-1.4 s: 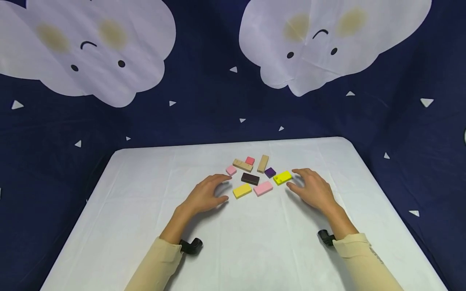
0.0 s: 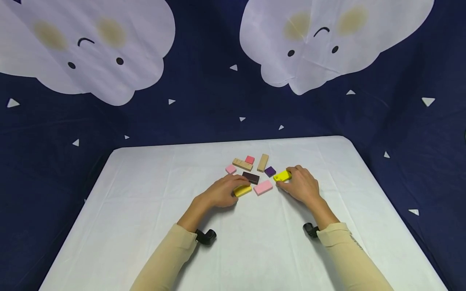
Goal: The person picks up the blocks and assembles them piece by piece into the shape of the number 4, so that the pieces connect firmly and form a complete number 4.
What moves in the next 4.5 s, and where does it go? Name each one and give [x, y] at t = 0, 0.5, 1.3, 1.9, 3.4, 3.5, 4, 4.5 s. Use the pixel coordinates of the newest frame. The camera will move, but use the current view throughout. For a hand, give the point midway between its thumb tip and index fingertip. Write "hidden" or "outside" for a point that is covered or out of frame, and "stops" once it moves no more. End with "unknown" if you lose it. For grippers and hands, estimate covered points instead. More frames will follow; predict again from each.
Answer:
bright yellow block with printed pattern: [282, 175] [283, 175] [283, 175] [283, 175] [266, 198] [265, 201] [260, 212] [256, 219]
right hand: [284, 177] [285, 176] [286, 177] [286, 177] [268, 199] [266, 203] [261, 214] [256, 221]

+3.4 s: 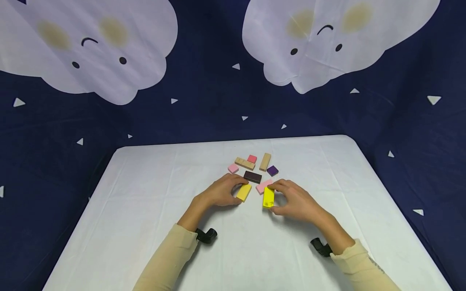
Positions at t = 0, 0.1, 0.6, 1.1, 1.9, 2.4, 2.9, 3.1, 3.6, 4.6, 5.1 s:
bright yellow block with printed pattern: [269, 197] [267, 201] [262, 211] [258, 219] stops
right hand: [270, 199] [268, 202] [263, 214] [259, 220] [257, 219] [258, 217] [262, 207] [264, 202] [268, 186] [274, 169] [276, 168]

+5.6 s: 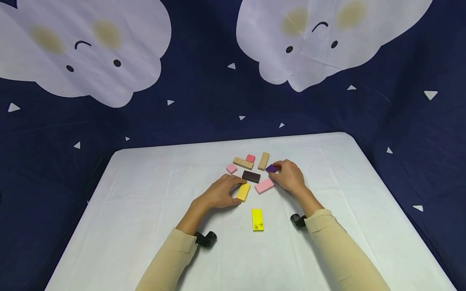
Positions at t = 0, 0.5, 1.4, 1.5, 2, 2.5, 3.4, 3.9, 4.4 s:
plain pale yellow block: [243, 192] [244, 191] [251, 196] [252, 196] [253, 197] [257, 199] [258, 200] stops
left hand: [244, 193] [245, 192] [252, 197] [253, 198] [254, 196] [258, 199] [259, 204] [259, 206] [260, 209]

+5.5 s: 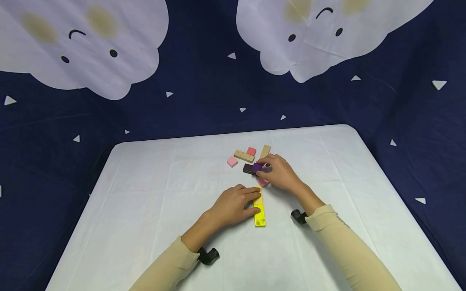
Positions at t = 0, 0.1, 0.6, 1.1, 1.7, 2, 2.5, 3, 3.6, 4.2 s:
small purple square block: [257, 167] [256, 169] [252, 175] [251, 180] stops
right hand: [258, 168] [257, 170] [253, 176] [254, 179] [253, 181] [254, 181] stops

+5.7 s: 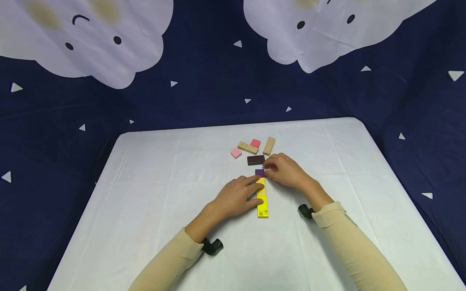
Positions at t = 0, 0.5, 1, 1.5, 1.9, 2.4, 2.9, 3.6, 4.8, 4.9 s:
right hand: [265, 169] [276, 168] [278, 168] [278, 170] [278, 173] [277, 174] [277, 175] [275, 170] [277, 149] [277, 149]

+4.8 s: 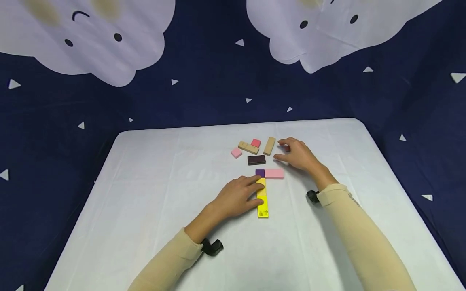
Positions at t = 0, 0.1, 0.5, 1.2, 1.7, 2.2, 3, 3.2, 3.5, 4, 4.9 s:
natural wooden block: [269, 145] [269, 145] [269, 145] [270, 145] [270, 145] [270, 147] [271, 153] [270, 154] [268, 155] [265, 156] [261, 158]
right hand: [277, 149] [277, 149] [277, 146] [273, 146] [272, 147] [273, 148] [273, 155] [273, 155] [271, 156] [266, 157] [261, 155]

